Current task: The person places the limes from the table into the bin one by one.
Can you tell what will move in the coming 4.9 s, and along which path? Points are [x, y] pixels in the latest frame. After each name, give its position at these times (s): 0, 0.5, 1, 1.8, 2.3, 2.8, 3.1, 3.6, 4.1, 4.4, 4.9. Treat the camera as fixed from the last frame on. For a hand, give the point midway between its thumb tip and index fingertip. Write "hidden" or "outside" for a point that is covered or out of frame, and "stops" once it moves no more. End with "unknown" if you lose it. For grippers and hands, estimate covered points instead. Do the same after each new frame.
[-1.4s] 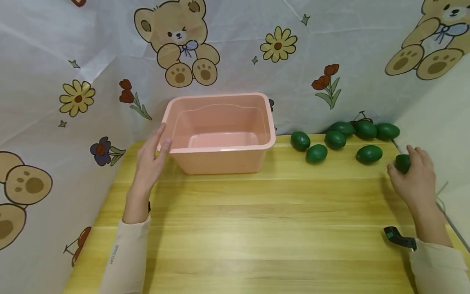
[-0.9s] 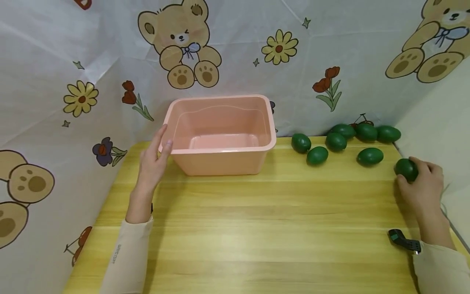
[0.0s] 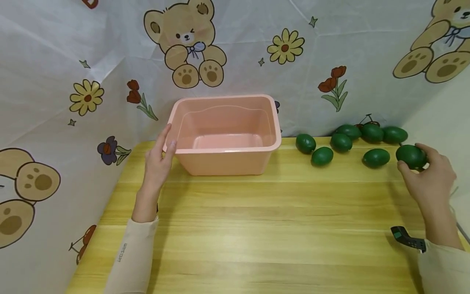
green lime: [411, 156] [375, 133] [329, 123] [274, 124] [253, 133] stops
right hand: [419, 154] [380, 132] [330, 122] [272, 125] [268, 132] [290, 129] [302, 132] [319, 139] [326, 145] [324, 150] [324, 152]

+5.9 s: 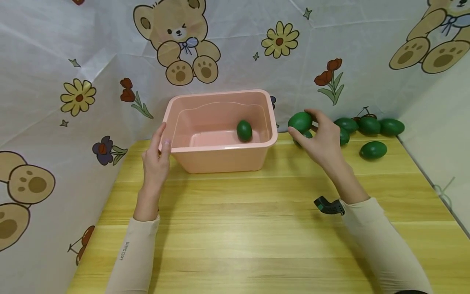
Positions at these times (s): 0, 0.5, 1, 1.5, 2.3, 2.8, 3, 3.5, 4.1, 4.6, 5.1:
green lime: [300, 123] [280, 115] [263, 125] [227, 143] [227, 143] [227, 143] [227, 143] hidden hidden hidden hidden
right hand: [301, 119] [279, 114] [261, 124] [272, 127] [299, 135] [333, 140] [347, 139] [378, 145] [380, 148] [375, 146] [369, 147]

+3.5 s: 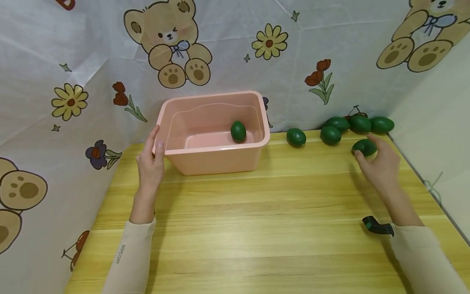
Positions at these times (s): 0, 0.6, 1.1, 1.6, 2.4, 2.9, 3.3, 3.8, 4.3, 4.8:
green lime: [364, 148] [365, 147] [361, 147] [356, 149] [331, 135] [310, 124] [288, 116] [269, 117] [257, 119] [244, 143]
right hand: [368, 143] [370, 146] [365, 144] [359, 145] [337, 132] [315, 120] [292, 114] [271, 115] [258, 118] [270, 119]

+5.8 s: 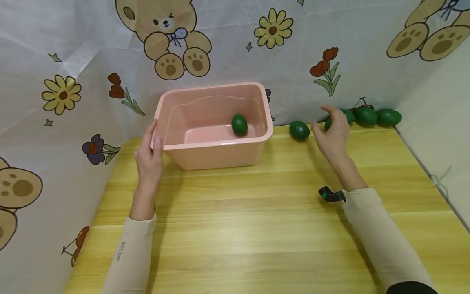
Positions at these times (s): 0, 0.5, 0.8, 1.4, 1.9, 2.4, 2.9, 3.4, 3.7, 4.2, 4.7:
green lime: [330, 126] [331, 127] [332, 128] [332, 128] [330, 122] [304, 113] [275, 109] [260, 112] [246, 137] stops
right hand: [322, 114] [332, 121] [334, 124] [338, 125] [336, 118] [311, 109] [280, 107] [263, 108] [269, 107] [291, 111] [302, 122]

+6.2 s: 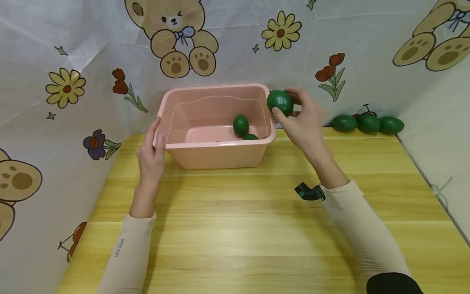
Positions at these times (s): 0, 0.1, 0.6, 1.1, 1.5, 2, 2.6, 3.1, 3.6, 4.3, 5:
green lime: [280, 103] [275, 101] [252, 104] [251, 127] stops
right hand: [283, 99] [277, 97] [253, 100] [274, 96] [271, 99] [263, 104] [268, 103] [326, 100] [388, 114] [399, 123] [406, 129]

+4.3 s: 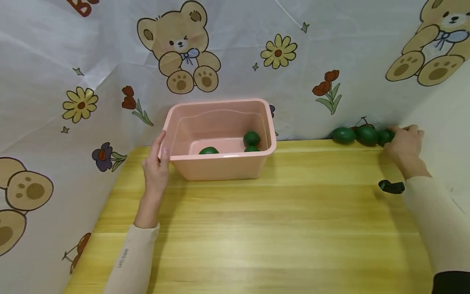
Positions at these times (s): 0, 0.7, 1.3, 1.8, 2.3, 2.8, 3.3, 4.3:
green lime: [387, 137] [393, 143] [368, 125] [338, 119] [306, 115] [269, 113] [250, 124] [250, 124]
right hand: [395, 134] [402, 139] [374, 122] [343, 116] [309, 113] [271, 113] [269, 106] [326, 124]

